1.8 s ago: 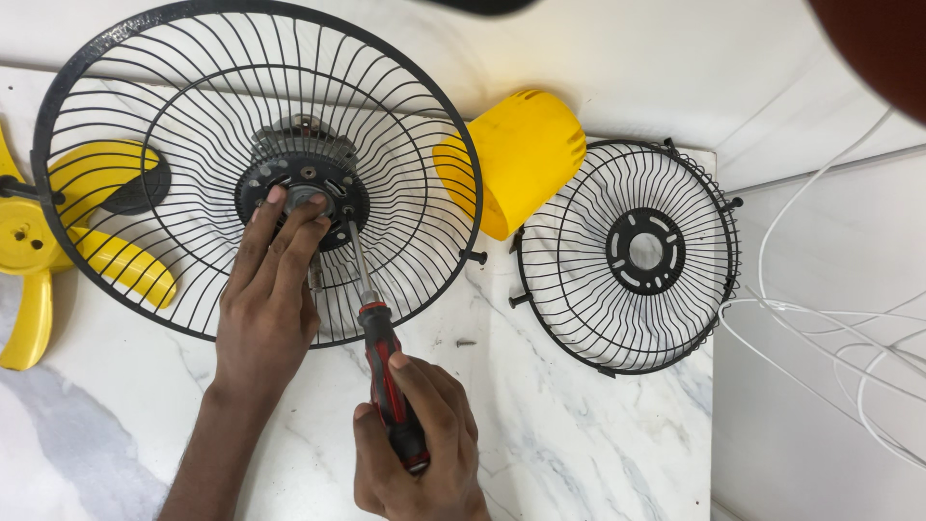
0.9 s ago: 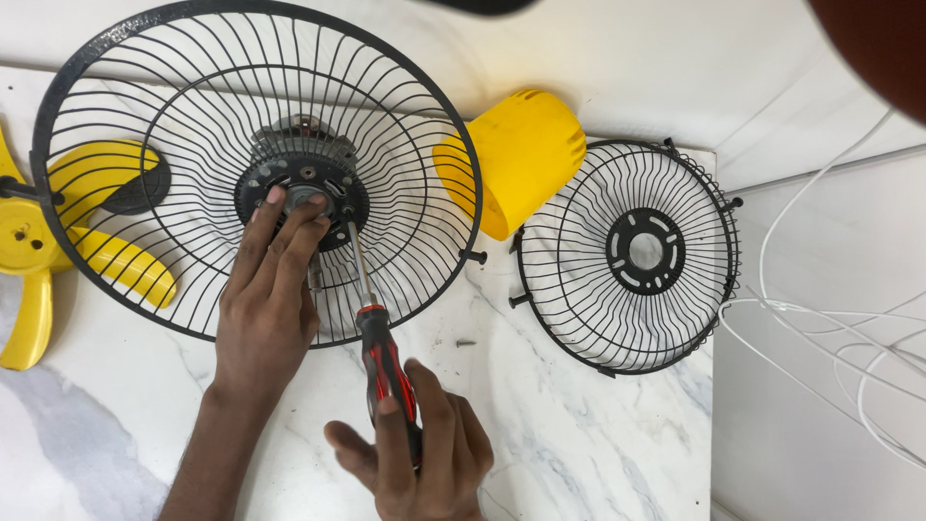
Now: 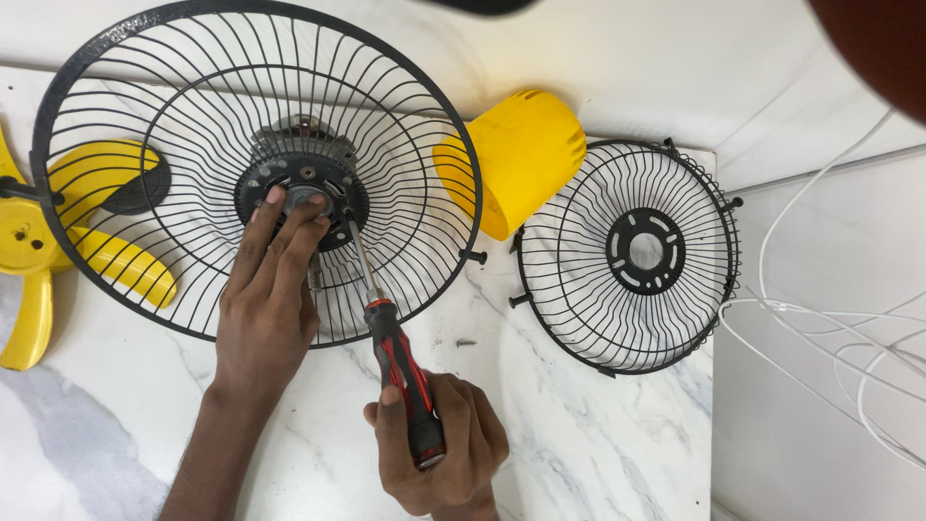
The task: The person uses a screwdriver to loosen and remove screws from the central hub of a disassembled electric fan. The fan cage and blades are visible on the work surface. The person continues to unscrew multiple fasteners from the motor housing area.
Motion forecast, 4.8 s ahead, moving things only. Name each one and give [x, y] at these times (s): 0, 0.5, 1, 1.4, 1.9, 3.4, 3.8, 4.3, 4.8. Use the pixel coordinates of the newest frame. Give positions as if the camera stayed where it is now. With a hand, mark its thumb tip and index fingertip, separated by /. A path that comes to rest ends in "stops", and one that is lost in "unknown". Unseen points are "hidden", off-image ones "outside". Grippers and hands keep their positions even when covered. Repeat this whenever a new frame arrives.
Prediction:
red and black screwdriver: [394, 349] [398, 349] [392, 349] [386, 350] [392, 348] [395, 349] [392, 352] [388, 351] [411, 341]
right hand: [366, 398]/[382, 371] [388, 401]/[429, 384] [390, 412]/[398, 409] [388, 413]/[388, 410] [362, 414]/[389, 383] [385, 403]/[404, 400] [389, 404]/[422, 388] [376, 402]/[391, 401] [404, 381]/[448, 373]

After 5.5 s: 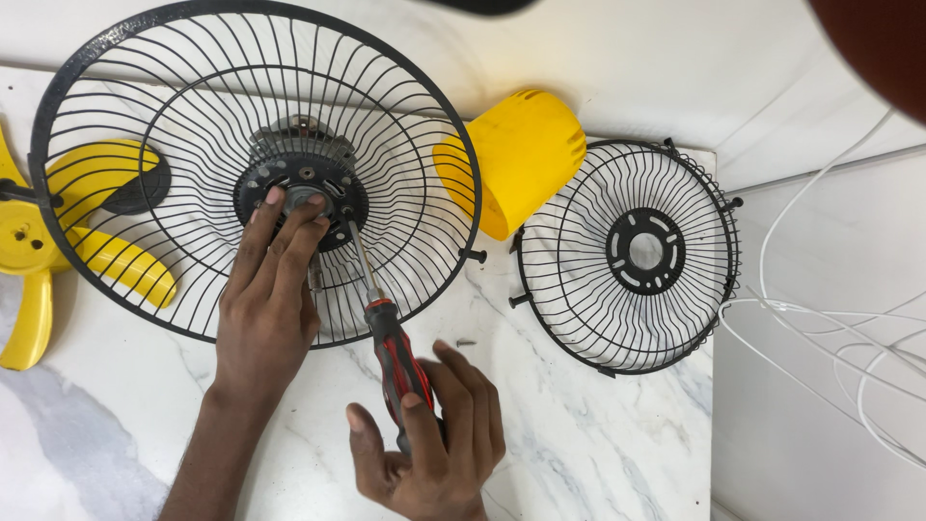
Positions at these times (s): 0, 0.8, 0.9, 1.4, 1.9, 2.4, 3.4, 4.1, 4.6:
red and black screwdriver: [392, 349] [385, 350] [385, 351] [393, 349] [401, 344] [388, 351] [393, 348] [423, 357] [385, 371]
left hand: [289, 266]/[314, 223] [289, 269]/[314, 223] [289, 269]/[315, 223] [289, 267]/[315, 223] [290, 265]/[314, 222] [291, 267]/[315, 223] [288, 268]/[315, 221] [283, 266]/[310, 213] [287, 245]/[300, 222]
right hand: [364, 410]/[413, 384] [372, 403]/[405, 378] [347, 414]/[410, 382] [369, 397]/[403, 369] [394, 401]/[393, 381] [381, 408]/[388, 405] [359, 417]/[392, 381] [414, 409]/[447, 397] [361, 425]/[399, 410]

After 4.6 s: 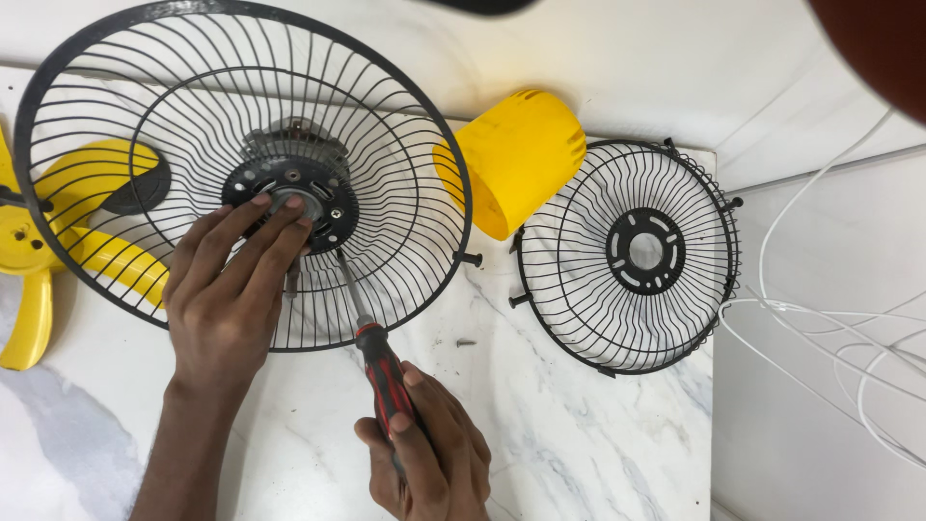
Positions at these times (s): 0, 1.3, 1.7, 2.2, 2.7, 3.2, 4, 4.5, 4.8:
red and black screwdriver: [383, 372] [373, 376] [355, 377] [358, 370] [352, 371] [366, 362] [368, 365] [379, 358] [371, 359]
large black fan grille with motor: [285, 188] [294, 188] [297, 184] [303, 180] [295, 183] [307, 180] stops
left hand: [286, 245]/[298, 222] [333, 278]/[314, 212] [341, 271]/[316, 205] [346, 265]/[312, 199] [332, 269]/[292, 198] [325, 268]/[311, 200] [331, 267]/[313, 201] [335, 258]/[310, 196] [334, 259]/[310, 197]
right hand: [360, 425]/[398, 411] [341, 437]/[371, 430] [322, 434]/[349, 426] [323, 427]/[353, 415] [319, 426]/[350, 420] [344, 418]/[350, 411] [334, 415]/[356, 390] [358, 415]/[368, 394] [338, 411]/[360, 390]

